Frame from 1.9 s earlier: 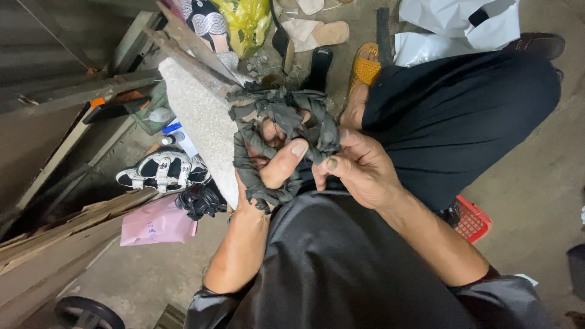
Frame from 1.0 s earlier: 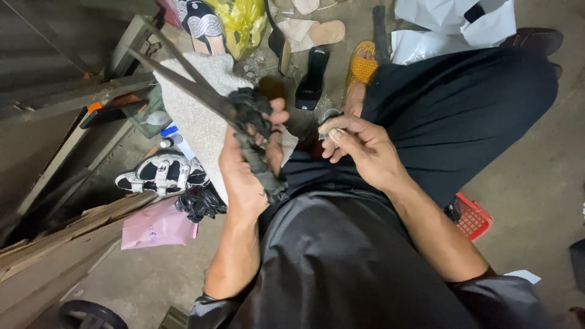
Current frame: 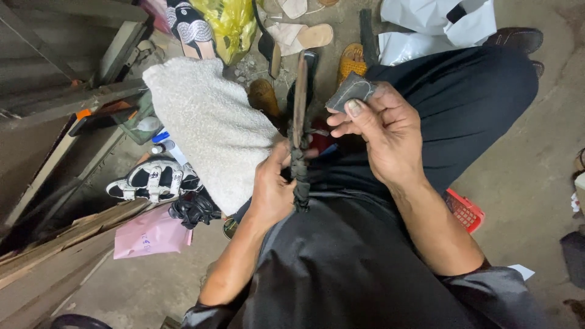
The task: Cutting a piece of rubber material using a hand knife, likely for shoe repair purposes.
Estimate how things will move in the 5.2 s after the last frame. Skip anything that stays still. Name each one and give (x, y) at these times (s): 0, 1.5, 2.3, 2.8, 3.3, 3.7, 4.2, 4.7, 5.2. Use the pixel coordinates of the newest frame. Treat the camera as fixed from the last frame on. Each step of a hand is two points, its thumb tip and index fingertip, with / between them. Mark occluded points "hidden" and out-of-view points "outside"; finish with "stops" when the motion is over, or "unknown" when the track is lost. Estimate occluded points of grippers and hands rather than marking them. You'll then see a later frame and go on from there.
large scissors with cloth-wrapped handles: (298, 137) (316, 135) (316, 136) (320, 137) stops
small dark rubber piece: (351, 94) (343, 96) (346, 98) (347, 101) (342, 108) (346, 106) (344, 115) (343, 112) (340, 119)
left hand: (315, 165)/(307, 142) (312, 177)/(305, 126) (309, 169)/(301, 131) (316, 168)/(308, 129) (321, 167)/(306, 125) (315, 166)/(317, 137) (317, 172)/(307, 128) (311, 165)/(310, 137) (317, 162)/(306, 124)
right hand: (352, 104)/(348, 98) (339, 108)/(349, 128) (342, 112)/(346, 130) (338, 115)/(342, 131) (336, 119)/(338, 134) (339, 115)/(343, 128) (340, 125)/(342, 134) (333, 121)/(338, 135) (337, 130)/(340, 140)

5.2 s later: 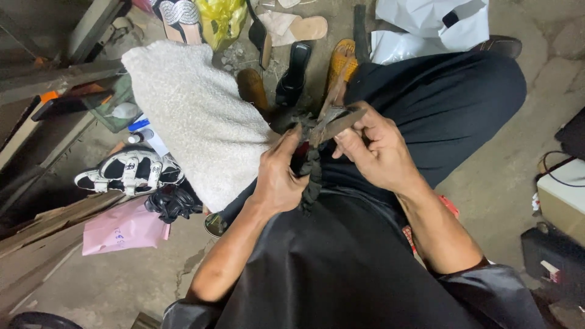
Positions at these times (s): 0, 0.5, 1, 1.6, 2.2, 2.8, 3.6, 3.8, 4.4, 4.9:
left hand: (312, 159)/(302, 119) (307, 158)/(310, 129) (314, 150)/(312, 119) (318, 154)/(303, 113) (304, 147)/(305, 129) (319, 147)/(310, 131) (327, 166)/(318, 125) (323, 166)/(311, 121) (320, 154)/(317, 137) (322, 152)/(316, 129)
right hand: (339, 128)/(341, 138) (333, 124)/(340, 136) (336, 128)/(343, 140) (337, 137)/(338, 144) (335, 127)/(345, 138) (333, 129)/(344, 141) (343, 113)/(339, 120) (341, 122)/(336, 117) (343, 121)/(352, 122) (336, 127)/(337, 120)

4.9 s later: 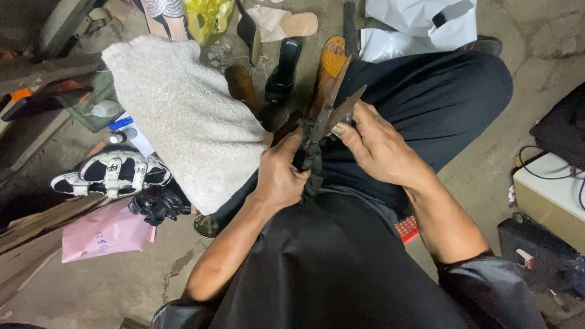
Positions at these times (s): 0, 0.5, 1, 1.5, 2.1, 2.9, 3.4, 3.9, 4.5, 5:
large scissors with cloth-wrapped handles: (318, 133) (317, 138) (305, 129) (286, 128) (274, 149) (272, 137) (252, 122) (287, 117) (290, 121) (291, 121)
small dark rubber piece: (345, 119) (338, 123) (344, 116) (355, 100) (362, 99) (324, 74) (274, 65) (327, 74) (330, 80) (335, 81)
left hand: (318, 152)/(312, 128) (310, 160)/(305, 120) (303, 160)/(299, 138) (302, 176)/(294, 152) (295, 171)/(291, 161) (287, 168)/(271, 121) (258, 170)/(235, 118) (286, 157)/(269, 109) (302, 160)/(282, 112) (287, 155)/(276, 116)
right hand: (334, 127)/(334, 120) (330, 139)/(335, 140) (342, 127)/(351, 125) (346, 114)/(347, 106) (355, 110)/(354, 105) (318, 90)/(316, 89) (277, 84)/(278, 74) (317, 92)/(320, 82) (321, 99)/(321, 90) (325, 92)/(329, 89)

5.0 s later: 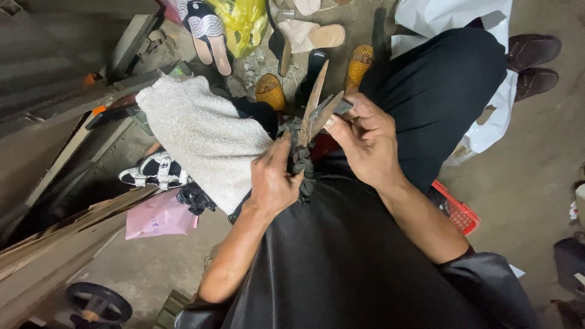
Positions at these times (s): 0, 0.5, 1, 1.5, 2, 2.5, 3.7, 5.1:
large scissors with cloth-wrapped handles: (304, 135) (311, 135) (313, 137) (316, 137) (315, 135) (320, 136) stops
small dark rubber piece: (335, 107) (339, 109) (337, 118) (343, 114) (340, 111) (344, 114) (343, 113) (343, 120)
left hand: (300, 165)/(291, 131) (309, 161)/(301, 128) (304, 177)/(299, 125) (305, 166)/(305, 142) (319, 172)/(306, 125) (314, 165)/(309, 134) (317, 169)/(313, 135) (318, 168)/(314, 147)
right hand: (326, 117)/(330, 114) (333, 120)/(336, 118) (329, 134)/(332, 125) (330, 124)/(334, 121) (336, 124)/(337, 125) (338, 123)/(336, 125) (336, 122)/(334, 128) (336, 130)/(334, 132)

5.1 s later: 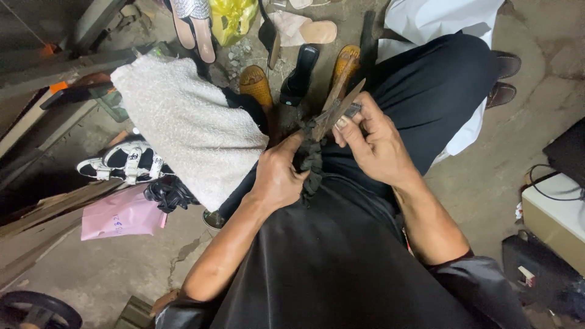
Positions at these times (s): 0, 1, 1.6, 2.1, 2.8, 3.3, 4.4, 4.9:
small dark rubber piece: (350, 111) (351, 107) (345, 118) (350, 117) (348, 118) (352, 109) (351, 124) (352, 116)
left hand: (316, 160)/(311, 139) (310, 168)/(309, 123) (313, 169)/(306, 120) (327, 161)/(309, 125) (323, 164)/(316, 134) (312, 175)/(311, 118) (315, 164)/(311, 122) (315, 158)/(313, 131)
right hand: (343, 120)/(340, 123) (347, 119)/(344, 124) (343, 127)/(339, 129) (346, 122)/(333, 111) (342, 128)/(336, 128) (349, 117)/(344, 112) (354, 132)/(350, 128) (348, 118)/(346, 126)

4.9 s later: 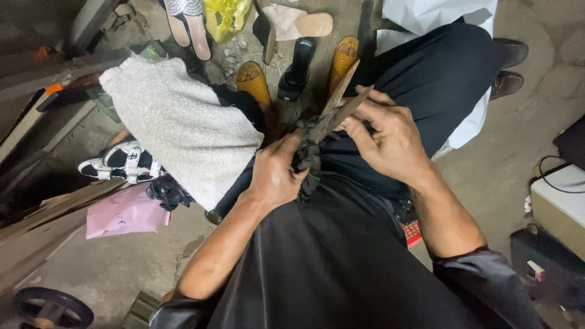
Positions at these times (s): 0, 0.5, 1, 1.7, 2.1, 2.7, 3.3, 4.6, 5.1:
large scissors with cloth-wrapped handles: (316, 133) (316, 131) (316, 125) (316, 130) (315, 130) (319, 125) (328, 128) (163, 189) (222, 170)
small dark rubber piece: (342, 113) (335, 115) (333, 111) (335, 117) (329, 116) (341, 109) (354, 106) hidden hidden
left hand: (309, 156)/(306, 129) (314, 162)/(304, 125) (306, 175)/(304, 116) (311, 159)/(305, 126) (308, 162)/(304, 122) (315, 157)/(312, 129) (305, 161)/(319, 137) (182, 193)/(175, 198) (231, 179)/(220, 178)
right hand: (338, 116)/(337, 123) (342, 121)/(339, 124) (335, 111)/(334, 116) (343, 112)/(334, 106) (339, 118)/(337, 123) (345, 106)/(338, 102) (359, 106)/(359, 107) unknown

